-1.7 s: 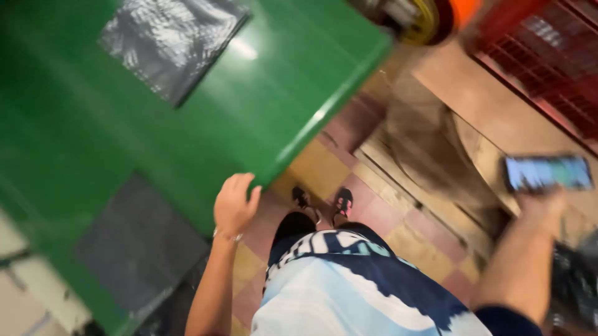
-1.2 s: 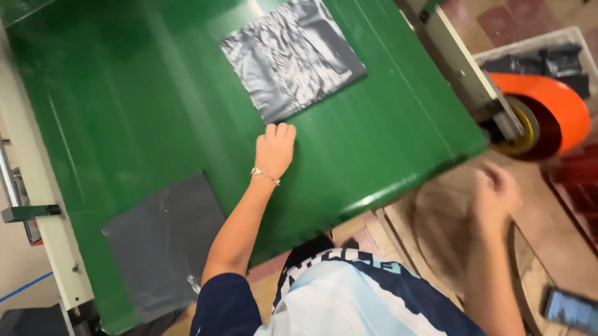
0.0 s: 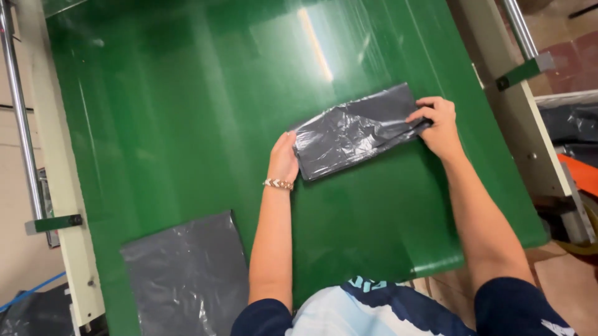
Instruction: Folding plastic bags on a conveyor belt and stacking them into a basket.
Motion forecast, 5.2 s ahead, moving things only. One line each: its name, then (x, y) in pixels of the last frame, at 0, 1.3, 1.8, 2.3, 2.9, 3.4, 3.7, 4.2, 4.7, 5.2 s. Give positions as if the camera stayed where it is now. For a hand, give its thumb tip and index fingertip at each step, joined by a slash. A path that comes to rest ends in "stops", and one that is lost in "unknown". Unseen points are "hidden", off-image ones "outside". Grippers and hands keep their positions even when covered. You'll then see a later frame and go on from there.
black plastic bag: (355, 133) (384, 150) (342, 195) (340, 201) (340, 201) (340, 201) (340, 201) (340, 201) (351, 175) (402, 319)
black plastic bag: (187, 278) (187, 278) (187, 278) (194, 274) (190, 237) (182, 262) (205, 247) (223, 264) (344, 194) (403, 322)
left hand: (293, 135)/(288, 134) (357, 143)/(341, 136) (280, 269)/(268, 254) (162, 328)/(158, 328) (138, 245)/(117, 239) (170, 318)/(171, 314) (159, 231)/(188, 240) (195, 268)/(189, 267) (329, 183)/(310, 171) (375, 330)/(381, 325)
right hand: (413, 123)/(409, 119) (397, 161)/(406, 157) (352, 192)/(350, 174) (255, 318)/(232, 310) (224, 219)/(220, 207) (172, 312)/(166, 306) (219, 260)/(216, 262) (248, 264)/(277, 237) (361, 198)/(378, 178) outside/(455, 319)

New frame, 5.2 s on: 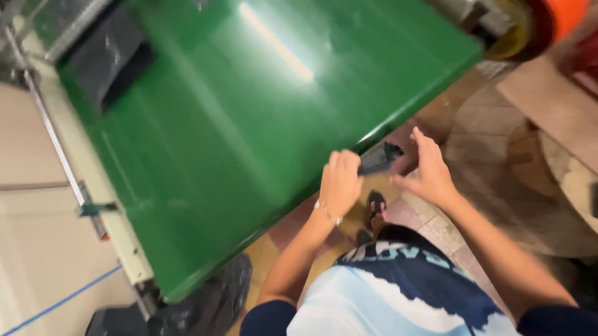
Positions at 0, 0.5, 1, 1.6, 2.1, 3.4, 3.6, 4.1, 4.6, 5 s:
black plastic bag: (378, 159) (460, 220) (594, 134) outside outside hidden hidden hidden hidden hidden
black plastic bag: (378, 159) (457, 231) (595, 134) outside outside hidden hidden hidden hidden hidden
black plastic bag: hidden (330, 73) (330, 73) (330, 73) (330, 73) (292, 38) (298, 49) (297, 49) (290, 42) (291, 43)
left hand: (361, 178)/(357, 164) (455, 215)/(421, 164) (503, 202)/(504, 189) (547, 204)/(548, 194) (448, 181)/(438, 168) (278, 61)/(275, 58) (242, 37)/(240, 41) (235, 44)/(225, 35) (281, 100)/(274, 105) (283, 99)/(275, 105)
right hand: (395, 181)/(415, 130) (481, 230)/(486, 213) outside outside (514, 170)/(521, 145) outside/(354, 11) outside/(333, 25) (341, 32)/(344, 31) (345, 33)/(349, 20) (350, 38)/(352, 24)

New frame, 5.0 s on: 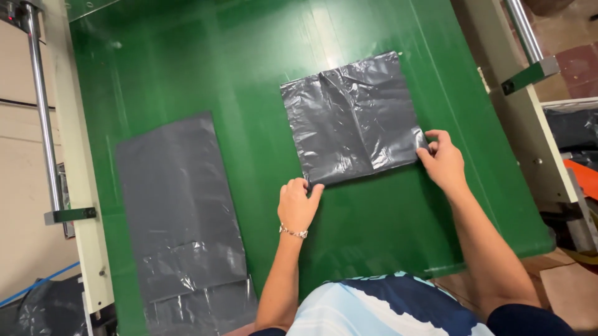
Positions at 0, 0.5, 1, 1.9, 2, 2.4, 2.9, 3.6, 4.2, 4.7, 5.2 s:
black plastic bag: (353, 119) (354, 121) (351, 123) (362, 151) (364, 154) (363, 153) (378, 176) (391, 165) stops
black plastic bag: (185, 222) (185, 222) (185, 222) (185, 222) (185, 222) (185, 222) (185, 222) (185, 222) (199, 224) (170, 258) (199, 220)
left hand: (320, 188)/(308, 191) (329, 166)/(320, 156) (371, 154)/(364, 138) (343, 152)/(333, 130) (361, 157)/(349, 132) (330, 192)/(323, 182) (367, 191)/(360, 201) (348, 178)/(328, 172) (177, 243)/(174, 238) outside/(172, 335) (196, 269)/(172, 244)
right hand: (420, 152)/(429, 137) (412, 131)/(434, 117) (379, 85)/(393, 76) (385, 143)/(373, 133) (348, 151)/(349, 129) (362, 164)/(361, 137) (370, 216)/(367, 217) (427, 194)/(431, 186) (234, 249)/(218, 230) (228, 332)/(228, 314) (206, 153)/(199, 133)

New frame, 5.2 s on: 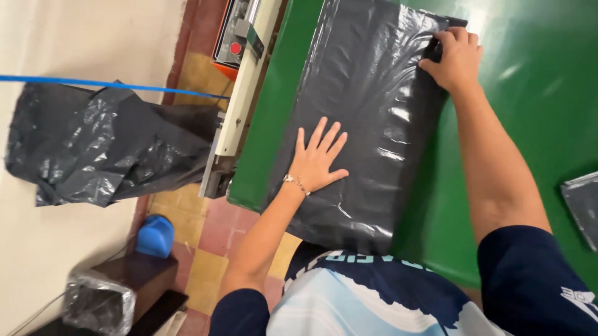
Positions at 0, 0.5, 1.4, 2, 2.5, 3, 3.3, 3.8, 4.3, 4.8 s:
black plastic bag: (583, 207) (583, 207) (583, 207) (583, 207) (583, 207) (583, 207) (583, 207) (583, 207) (583, 207) (584, 184)
black plastic bag: (364, 126) (361, 136) (371, 70) (378, 64) (364, 95) (363, 93) (372, 96) (381, 128) (404, 146) outside
left hand: (348, 173)/(345, 134) (343, 165)/(335, 127) (288, 29)/(308, 47) (366, 65)/(364, 58) (294, 56)/(298, 53) (336, 118)/(335, 75) (325, 118)/(322, 115) (360, 94)/(353, 107) (398, 122)/(398, 116) outside
right hand: (422, 62)/(437, 34) (367, 248)/(359, 228) (436, 42)/(444, 38) (427, 36)/(441, 25) (407, 132)/(403, 122) (382, 99)/(415, 68) (341, 133)/(347, 99) (384, 150)/(380, 145) (408, 164)/(414, 158) outside

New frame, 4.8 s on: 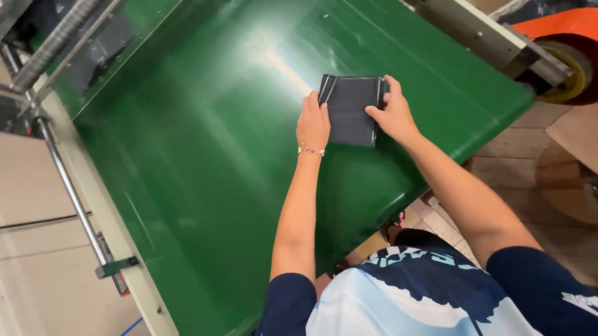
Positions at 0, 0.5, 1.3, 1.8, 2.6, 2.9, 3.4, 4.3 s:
black plastic bag: (352, 111) (350, 108) outside outside outside outside outside hidden
black plastic bag: (352, 111) (355, 104) outside outside outside outside outside hidden
black plastic bag: hidden hidden hidden hidden outside outside outside (432, 121)
left hand: (323, 107)/(316, 96) (339, 98)/(326, 96) outside outside outside outside (594, 216)/(589, 210) (402, 222)/(391, 199)
right hand: (367, 112)/(384, 80) (373, 101)/(389, 71) outside outside outside outside outside outside

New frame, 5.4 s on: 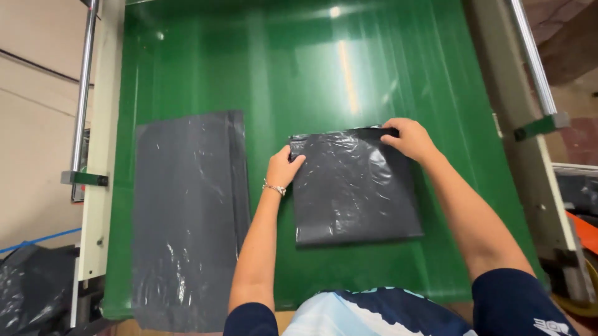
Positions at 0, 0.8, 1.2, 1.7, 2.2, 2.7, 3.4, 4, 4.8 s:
black plastic bag: (353, 187) (352, 205) (361, 230) (347, 229) (372, 243) (382, 225) stops
left hand: (304, 158)/(295, 158) (274, 182)/(308, 180) (324, 210)/(316, 192) (315, 258)/(309, 217) (360, 237)/(355, 247) (313, 232)/(302, 221) (226, 230)/(237, 225) (235, 207)/(247, 211) (244, 212)/(253, 209)
right hand: (383, 139)/(383, 130) (396, 210)/(392, 210) (373, 244)/(374, 230) (376, 219)/(396, 192) (362, 278)/(355, 258) (422, 263)/(421, 258) (232, 309)/(243, 297) (232, 317)/(246, 318) (234, 309)/(255, 304)

